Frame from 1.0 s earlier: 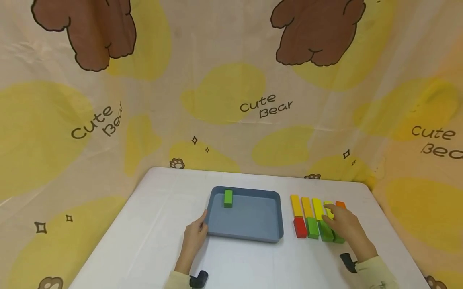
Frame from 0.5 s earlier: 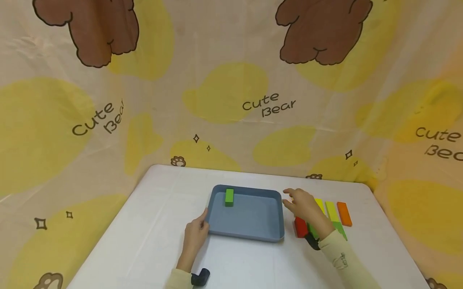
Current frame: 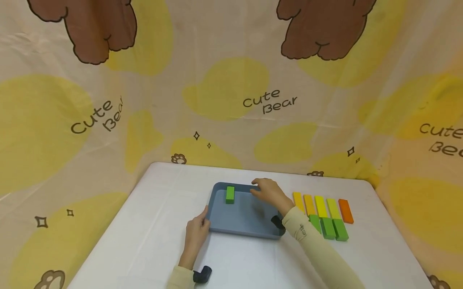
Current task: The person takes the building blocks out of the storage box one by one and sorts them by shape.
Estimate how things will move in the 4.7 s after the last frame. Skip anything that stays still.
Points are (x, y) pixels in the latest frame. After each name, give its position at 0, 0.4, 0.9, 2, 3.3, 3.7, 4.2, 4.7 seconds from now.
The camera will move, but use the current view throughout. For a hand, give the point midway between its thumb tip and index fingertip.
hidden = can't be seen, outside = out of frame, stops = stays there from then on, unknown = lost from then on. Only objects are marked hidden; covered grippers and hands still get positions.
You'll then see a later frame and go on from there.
green rectangular block: (230, 195) (230, 195) (228, 195) (228, 194) (276, 193) (309, 200) (346, 219) hidden
right hand: (248, 189) (233, 189) (224, 192) (224, 195) (270, 193) (304, 198) (341, 215) unknown

